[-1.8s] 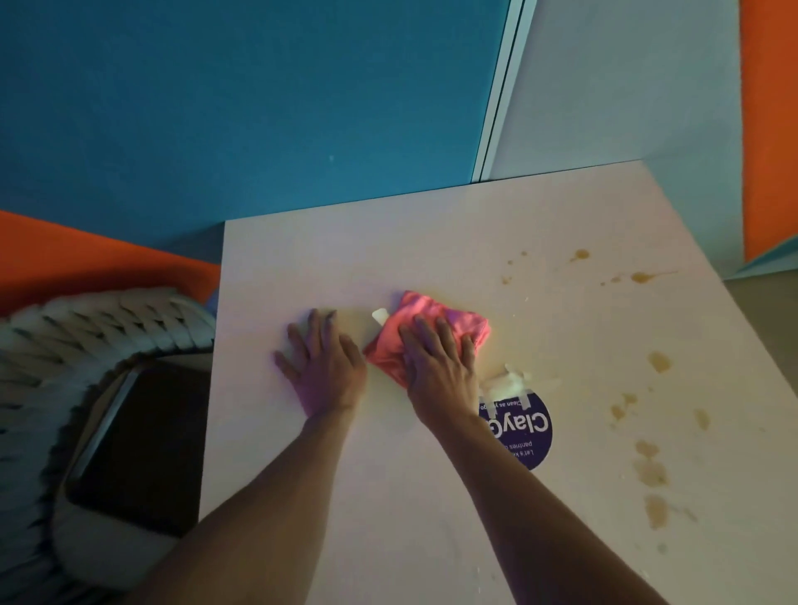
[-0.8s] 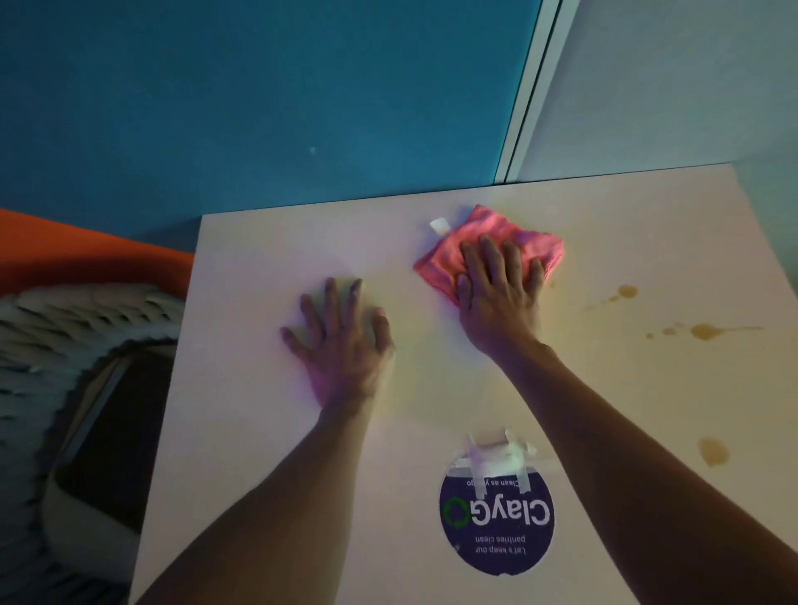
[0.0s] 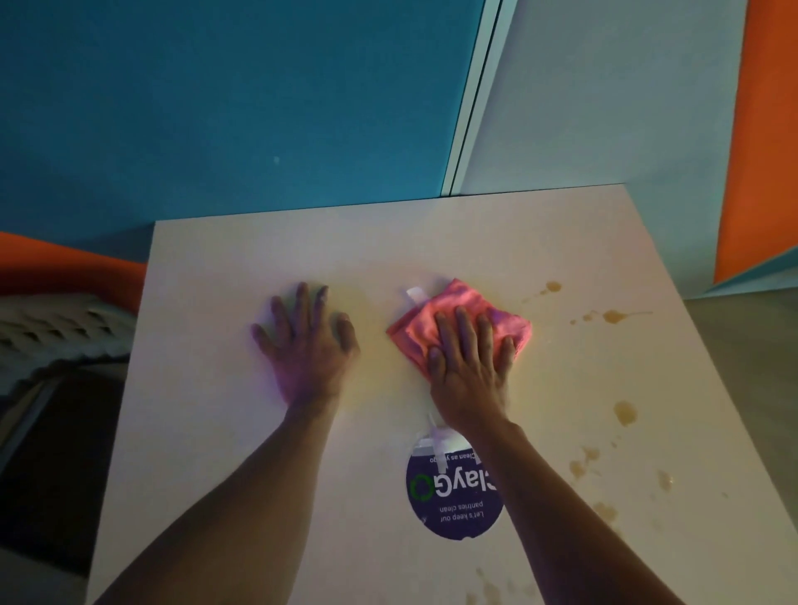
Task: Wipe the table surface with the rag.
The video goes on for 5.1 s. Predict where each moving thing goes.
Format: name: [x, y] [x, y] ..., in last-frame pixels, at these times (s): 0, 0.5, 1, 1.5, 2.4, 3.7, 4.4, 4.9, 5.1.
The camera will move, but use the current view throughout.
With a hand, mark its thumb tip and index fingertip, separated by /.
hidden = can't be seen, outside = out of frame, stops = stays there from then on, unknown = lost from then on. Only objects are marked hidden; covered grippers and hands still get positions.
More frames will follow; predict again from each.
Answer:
pink cleaning rag: [459, 328] [461, 264] [462, 246] [463, 246] [480, 276] [543, 346] [600, 431] [624, 362] [638, 312]
left hand: [339, 323]/[318, 294] [335, 319]/[315, 295] [416, 312]/[398, 285] [417, 312]/[400, 281] [417, 308]/[399, 283] [414, 308]/[401, 281] [455, 319]/[443, 296] [497, 327]/[485, 300] [499, 327]/[485, 299]
right hand: [436, 349]/[444, 317] [439, 283]/[443, 254] [445, 267]/[442, 237] [441, 248]/[446, 228] [456, 283]/[452, 258] [516, 351]/[519, 331] [572, 438]/[575, 408] [601, 360]/[605, 332] [614, 306]/[616, 285]

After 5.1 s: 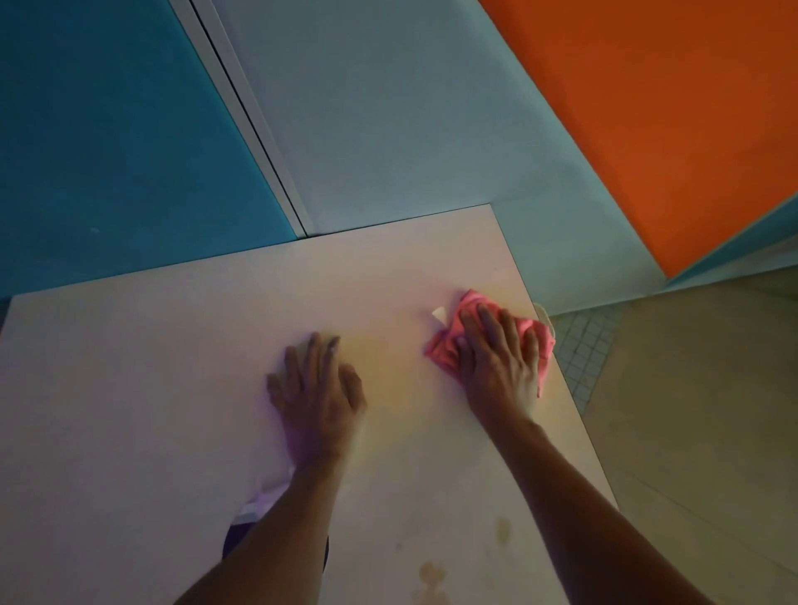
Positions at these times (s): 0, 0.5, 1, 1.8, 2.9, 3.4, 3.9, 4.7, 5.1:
pink cleaning rag: [491, 342] [482, 369] [458, 293] [441, 309] [478, 601] [451, 455] [444, 531] outside [529, 511]
left hand: [340, 374]/[330, 344] [341, 374]/[327, 343] [341, 374]/[331, 343] [340, 372]/[329, 343] [341, 485]/[336, 444] [340, 480]/[334, 440] [339, 479]/[335, 439] [345, 483]/[341, 441] [394, 475]/[375, 435]
right hand: [464, 339]/[471, 314] [458, 373]/[461, 345] [431, 301]/[437, 279] [412, 322]/[413, 299] outside/[448, 565] [414, 457]/[423, 419] [406, 533]/[413, 487] outside/[491, 558] [490, 511]/[506, 463]

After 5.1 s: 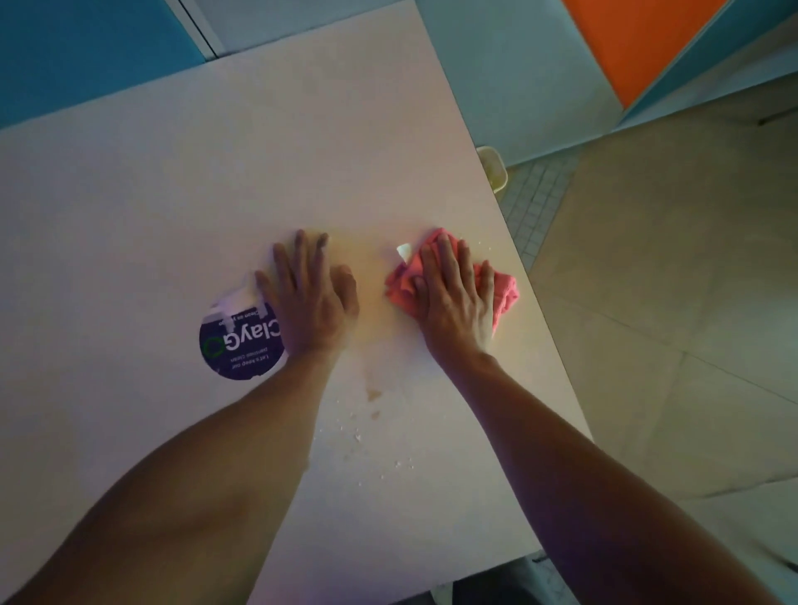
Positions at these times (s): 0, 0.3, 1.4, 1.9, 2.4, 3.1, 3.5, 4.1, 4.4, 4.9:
pink cleaning rag: [450, 281] [460, 236] [477, 410] [492, 457] [466, 409] [390, 448] [393, 365] [311, 468] [301, 430] [253, 472]
left hand: [337, 272]/[317, 244] [335, 274]/[315, 245] [336, 278]/[322, 260] [227, 386]/[209, 355] [224, 390]/[206, 355] [209, 396]/[214, 366] [201, 456]/[191, 425] [196, 461]/[191, 427] [181, 499]/[171, 463] [182, 497]/[173, 462]
right hand: [415, 281]/[433, 251] [427, 230]/[441, 208] [452, 417]/[461, 381] [463, 456]/[481, 414] [433, 397]/[456, 366] [364, 459]/[369, 417] [348, 360]/[375, 329] [284, 478]/[286, 440] [265, 438]/[281, 399] [227, 492]/[221, 455]

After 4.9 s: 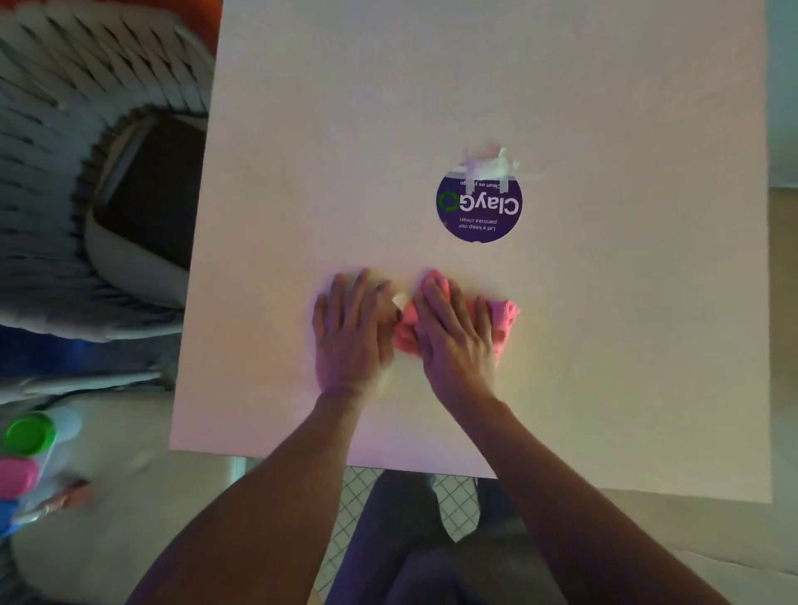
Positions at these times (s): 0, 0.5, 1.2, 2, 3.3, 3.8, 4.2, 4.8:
pink cleaning rag: [454, 319] [487, 287] [631, 363] [554, 393] [380, 408] [520, 444] [562, 439] [663, 402]
left hand: [378, 316]/[377, 284] [376, 317]/[379, 283] [397, 336]/[388, 303] [402, 336]/[390, 303] [285, 377]/[276, 345] [283, 379]/[274, 347] [368, 355]/[368, 341] [486, 340]/[474, 307]
right hand: [424, 326]/[428, 294] [442, 280]/[467, 247] [605, 348]/[611, 324] [522, 385]/[539, 348] [349, 410]/[354, 372] [484, 432]/[505, 400] [519, 427]/[547, 393] [624, 379]/[652, 354]

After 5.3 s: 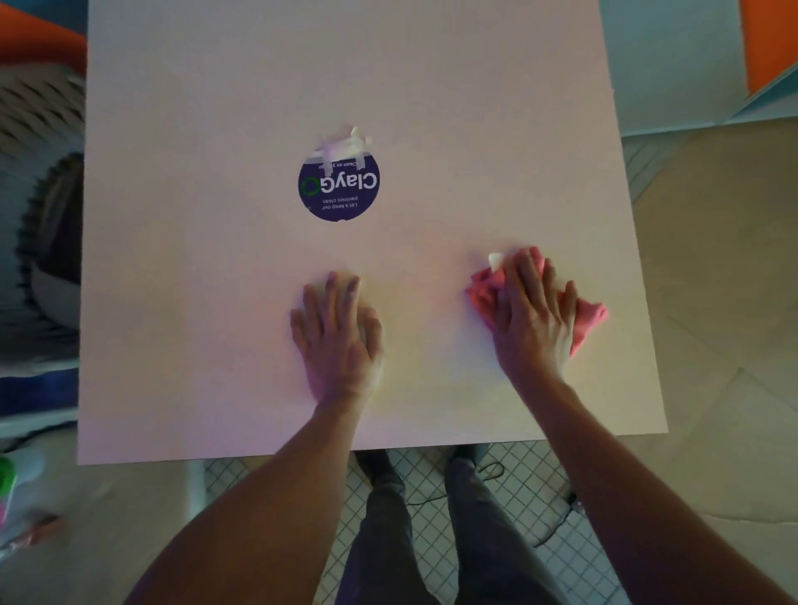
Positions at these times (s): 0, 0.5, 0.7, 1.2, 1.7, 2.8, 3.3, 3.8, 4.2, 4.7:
pink cleaning rag: [532, 302] [535, 300] [568, 250] [559, 308] [575, 295] [634, 163] [556, 227] [496, 267] [421, 285] [360, 303]
left hand: [364, 315]/[348, 284] [364, 316]/[348, 284] [364, 316]/[349, 284] [364, 318]/[347, 285] [382, 281]/[382, 262] [446, 237]/[438, 209] [447, 235]/[443, 206] [417, 206]/[437, 208] [356, 234]/[394, 250] [317, 324]/[318, 317]
right hand: [501, 295]/[515, 267] [486, 286]/[514, 262] [516, 237]/[546, 214] [533, 300]/[542, 271] [532, 285]/[546, 263] [628, 118]/[625, 111] [543, 199]/[534, 162] [485, 232]/[453, 204] [400, 248]/[361, 180] [351, 271]/[316, 200]

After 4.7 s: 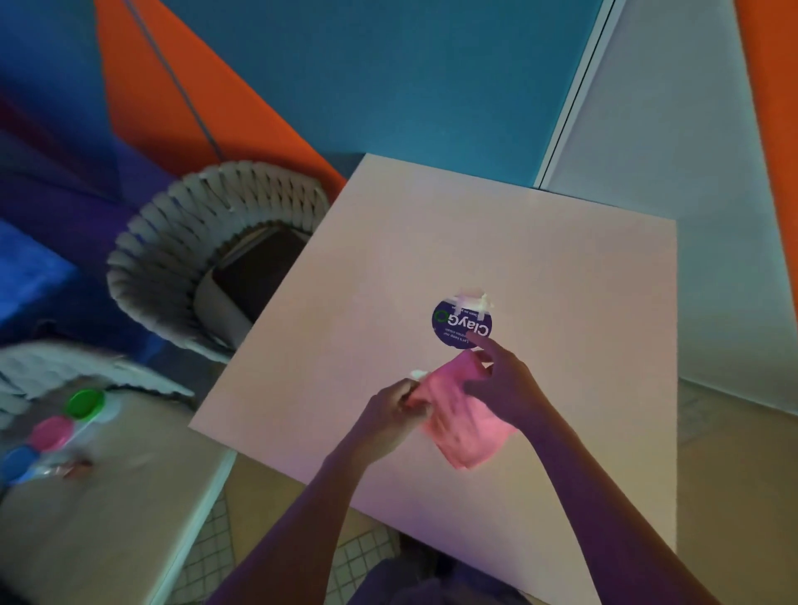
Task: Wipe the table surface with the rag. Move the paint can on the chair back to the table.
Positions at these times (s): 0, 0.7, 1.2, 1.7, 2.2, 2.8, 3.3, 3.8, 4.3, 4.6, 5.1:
pink cleaning rag: [463, 409] [384, 433] [220, 429] [151, 400] [157, 325] [216, 266] [265, 272] [285, 286] [282, 291] [275, 286] [275, 286]
left hand: [429, 409]/[428, 405] [334, 429]/[344, 411] [177, 417]/[198, 395] [109, 379]/[114, 364] [122, 309]/[131, 295] [187, 238]/[191, 238] [240, 253]/[242, 254] [265, 267]/[265, 270] [258, 279]/[255, 281] [241, 282]/[239, 277] [174, 292]/[171, 281]
right hand: [467, 386]/[462, 334] [400, 417]/[404, 401] [251, 408]/[234, 390] [184, 371]/[174, 359] [186, 299]/[184, 291] [240, 242]/[244, 245] [282, 247]/[292, 256] [300, 267]/[311, 269] [298, 280]/[311, 276] [265, 284]/[280, 271] [191, 294]/[200, 284]

